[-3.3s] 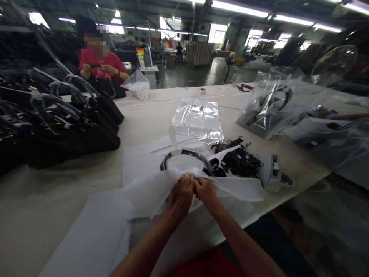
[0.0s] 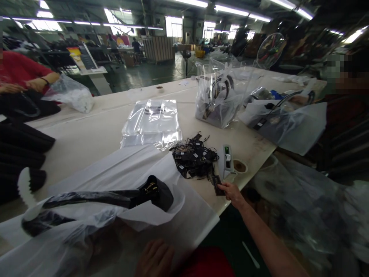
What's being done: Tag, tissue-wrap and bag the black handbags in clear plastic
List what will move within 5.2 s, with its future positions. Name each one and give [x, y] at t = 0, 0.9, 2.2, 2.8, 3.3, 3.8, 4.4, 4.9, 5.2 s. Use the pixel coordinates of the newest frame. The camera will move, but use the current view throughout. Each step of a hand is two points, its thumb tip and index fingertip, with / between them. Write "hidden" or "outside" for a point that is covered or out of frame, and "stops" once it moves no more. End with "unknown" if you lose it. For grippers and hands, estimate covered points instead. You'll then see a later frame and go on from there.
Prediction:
black handbag with wrapped handles: hidden [103, 232] [91, 242] [122, 229] [109, 236] [108, 238] [105, 239] [95, 248] [92, 248]
white tissue sheet: hidden [94, 249] outside [101, 261] outside stops
black hang tag with cord: [218, 185] [181, 256] outside outside [98, 265] [104, 271] outside outside outside
right hand: [216, 185]/[218, 187] [190, 253]/[190, 249] [109, 275]/[121, 268] [69, 246]/[89, 236] [75, 243]/[85, 239] [85, 244]/[92, 237] [91, 246]/[94, 237] [94, 248]/[96, 240] [94, 247]/[96, 238]

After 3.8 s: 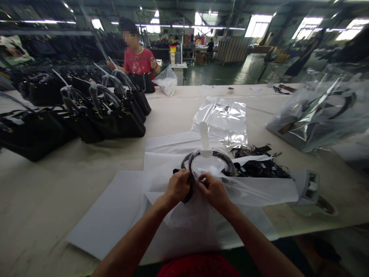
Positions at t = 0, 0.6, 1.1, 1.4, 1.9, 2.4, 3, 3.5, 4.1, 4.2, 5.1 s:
black hang tag with cord: [211, 207] [212, 213] [213, 218] [212, 217] [208, 217] [204, 218] [204, 194] [198, 186] [197, 185] [197, 185] [188, 208]
left hand: [190, 182]/[194, 183] [182, 186]/[188, 187] [194, 194]/[191, 194] [192, 191]/[188, 189] [190, 204]/[192, 207] [197, 217]/[187, 214] [196, 224]/[195, 220] [198, 217]/[200, 207] [199, 212]/[199, 203] [199, 212]/[199, 202] [189, 227]/[190, 219]
right hand: [198, 183]/[198, 181] [199, 186]/[199, 182] [199, 189]/[199, 185] [199, 188]/[199, 184] [198, 190]/[198, 182] [202, 220]/[201, 206] [200, 198]/[200, 192] [199, 194]/[192, 194] [201, 198]/[199, 193] [201, 198]/[199, 194] [204, 194]/[205, 188]

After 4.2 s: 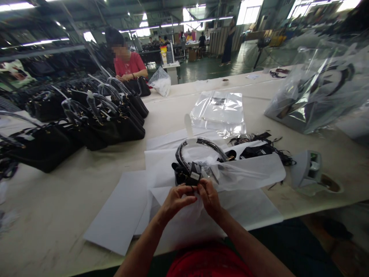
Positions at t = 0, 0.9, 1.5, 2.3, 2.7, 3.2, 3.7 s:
white tissue sheet: [210, 185] [210, 185] [210, 185] [197, 189] [196, 188] [199, 183] [199, 183]
black hang tag with cord: [194, 175] [187, 197] [222, 218] [221, 209] [206, 204] [200, 198] [203, 195]
left hand: [196, 198]/[198, 190] [189, 213]/[191, 207] [230, 261]/[234, 242] [179, 190]/[183, 188] [172, 185]/[174, 185] [165, 170]/[166, 170] [202, 147]/[192, 129]
right hand: [199, 187]/[198, 184] [200, 182]/[202, 177] [206, 191]/[204, 181] [211, 192]/[211, 188] [200, 186]/[202, 183] [196, 191]/[198, 194] [207, 199]/[207, 193]

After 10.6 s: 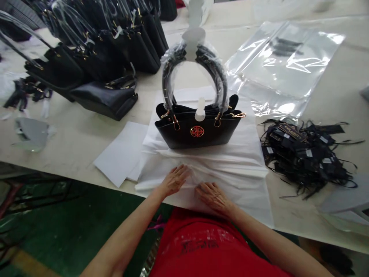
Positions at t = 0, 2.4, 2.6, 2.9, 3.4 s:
white tissue sheet: [202, 173] hidden [202, 178] [189, 184] [192, 130]

